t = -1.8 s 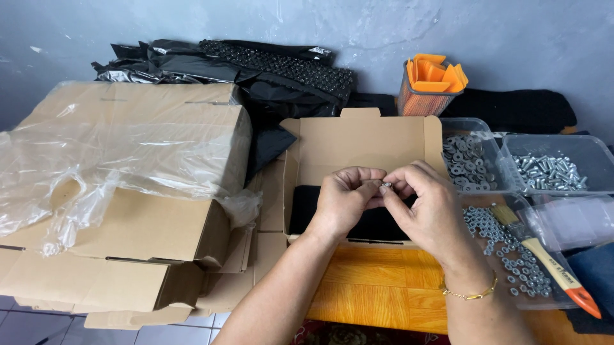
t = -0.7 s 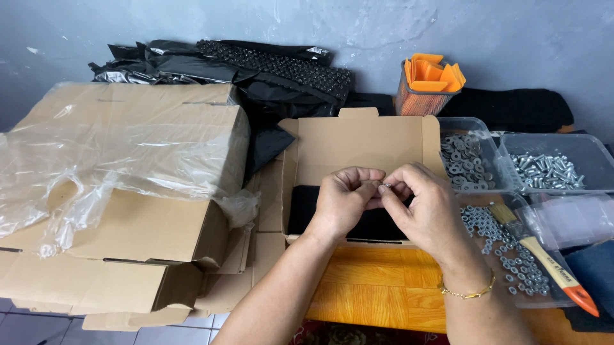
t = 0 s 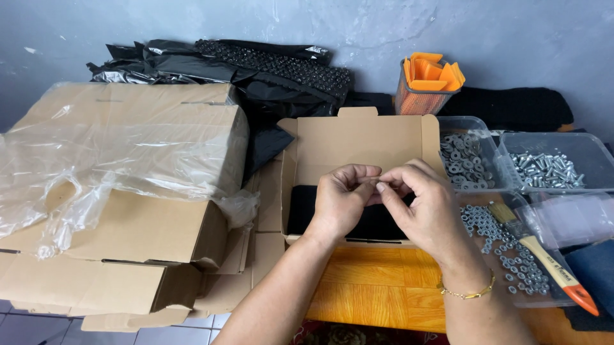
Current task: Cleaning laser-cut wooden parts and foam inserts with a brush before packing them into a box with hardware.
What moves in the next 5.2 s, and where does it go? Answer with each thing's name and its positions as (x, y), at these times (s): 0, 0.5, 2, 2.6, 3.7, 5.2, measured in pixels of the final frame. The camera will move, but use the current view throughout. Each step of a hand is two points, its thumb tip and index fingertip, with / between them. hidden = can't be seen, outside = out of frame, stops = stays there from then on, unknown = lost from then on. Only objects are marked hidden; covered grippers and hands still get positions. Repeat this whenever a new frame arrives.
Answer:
left hand: (376, 182)/(382, 172) (377, 182)/(383, 173) (382, 171)/(385, 176) (385, 172)/(382, 174) (386, 176)/(384, 179) (358, 227)/(342, 230)
right hand: (379, 182)/(380, 181) (379, 186)/(382, 184) (390, 177)/(386, 171) (386, 172)/(382, 172) (389, 171)/(384, 172) (376, 185)/(373, 179)

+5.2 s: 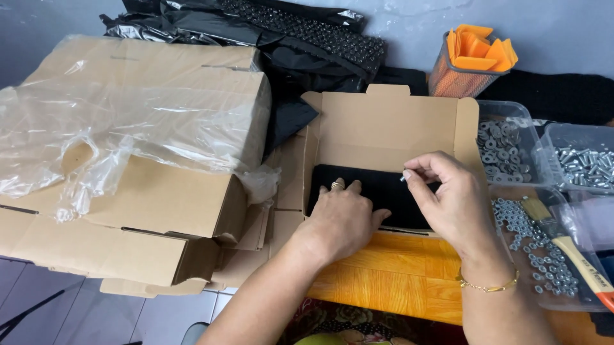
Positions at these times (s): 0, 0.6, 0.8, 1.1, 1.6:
small silver bolt with nut: (404, 178) (400, 188) (390, 196) stops
left hand: (382, 213)/(363, 215) (374, 236)/(369, 236) (383, 241)/(370, 239) (396, 258)/(373, 227) (395, 267)/(375, 212)
right hand: (409, 171)/(407, 164) (404, 182)/(402, 179) (393, 193)/(391, 189) (386, 201)/(383, 196) (389, 204)/(384, 196)

